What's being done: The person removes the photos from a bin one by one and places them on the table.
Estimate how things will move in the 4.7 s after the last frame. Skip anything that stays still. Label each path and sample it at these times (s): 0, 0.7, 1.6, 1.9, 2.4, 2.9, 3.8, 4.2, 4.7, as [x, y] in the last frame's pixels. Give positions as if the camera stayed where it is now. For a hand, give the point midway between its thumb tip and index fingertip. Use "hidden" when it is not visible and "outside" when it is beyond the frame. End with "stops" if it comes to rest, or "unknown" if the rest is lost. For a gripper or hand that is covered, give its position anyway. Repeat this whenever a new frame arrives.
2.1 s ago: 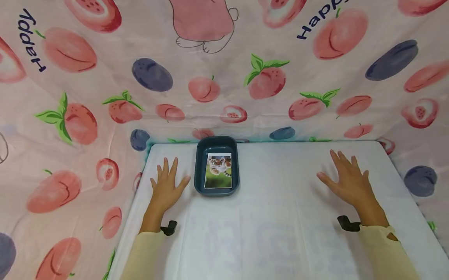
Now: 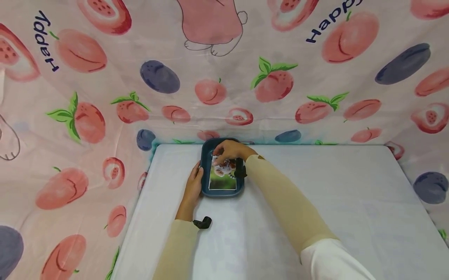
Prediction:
tiger cub photo with green grass: [223, 173] [222, 177] [222, 179] [222, 179] [221, 175] [223, 169] [261, 163] [262, 170] [261, 170]
right hand: [215, 159] [216, 165] [217, 167] [218, 167] [218, 162] [220, 155] [256, 148] [256, 155] [256, 156]

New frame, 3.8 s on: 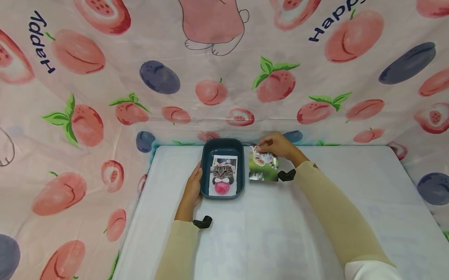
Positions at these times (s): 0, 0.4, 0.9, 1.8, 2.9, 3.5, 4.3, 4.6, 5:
right hand: [257, 149] [258, 156] [257, 157] [257, 151] [218, 161] [213, 168] [216, 167] stops

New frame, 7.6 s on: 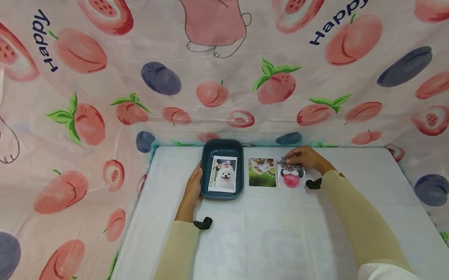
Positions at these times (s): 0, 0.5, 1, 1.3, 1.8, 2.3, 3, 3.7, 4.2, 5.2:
right hand: [286, 160] [286, 159] [285, 159] [286, 158] [275, 145] [236, 149] [217, 157] stops

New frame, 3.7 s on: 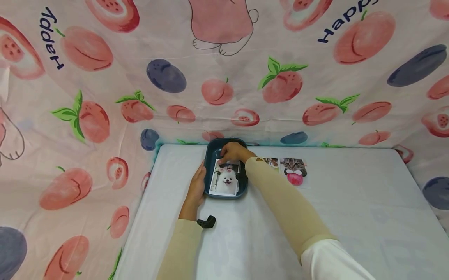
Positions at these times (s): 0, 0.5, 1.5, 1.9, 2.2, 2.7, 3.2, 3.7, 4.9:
white puppy photo: [225, 177] [225, 177] [223, 175] [228, 168] [240, 168] [257, 179] [269, 192] [269, 205] [267, 208]
right hand: [221, 159] [220, 158] [222, 157] [229, 147] [240, 147] [255, 156] [267, 170] [267, 183] [265, 184]

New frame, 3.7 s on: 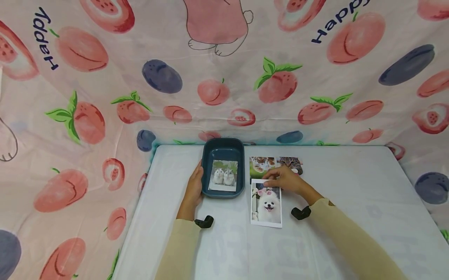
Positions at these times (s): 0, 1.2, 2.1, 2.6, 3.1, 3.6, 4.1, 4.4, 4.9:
right hand: [264, 182] [262, 183] [263, 174] [247, 151] [223, 150] [218, 157] [219, 161] [218, 164] [219, 165]

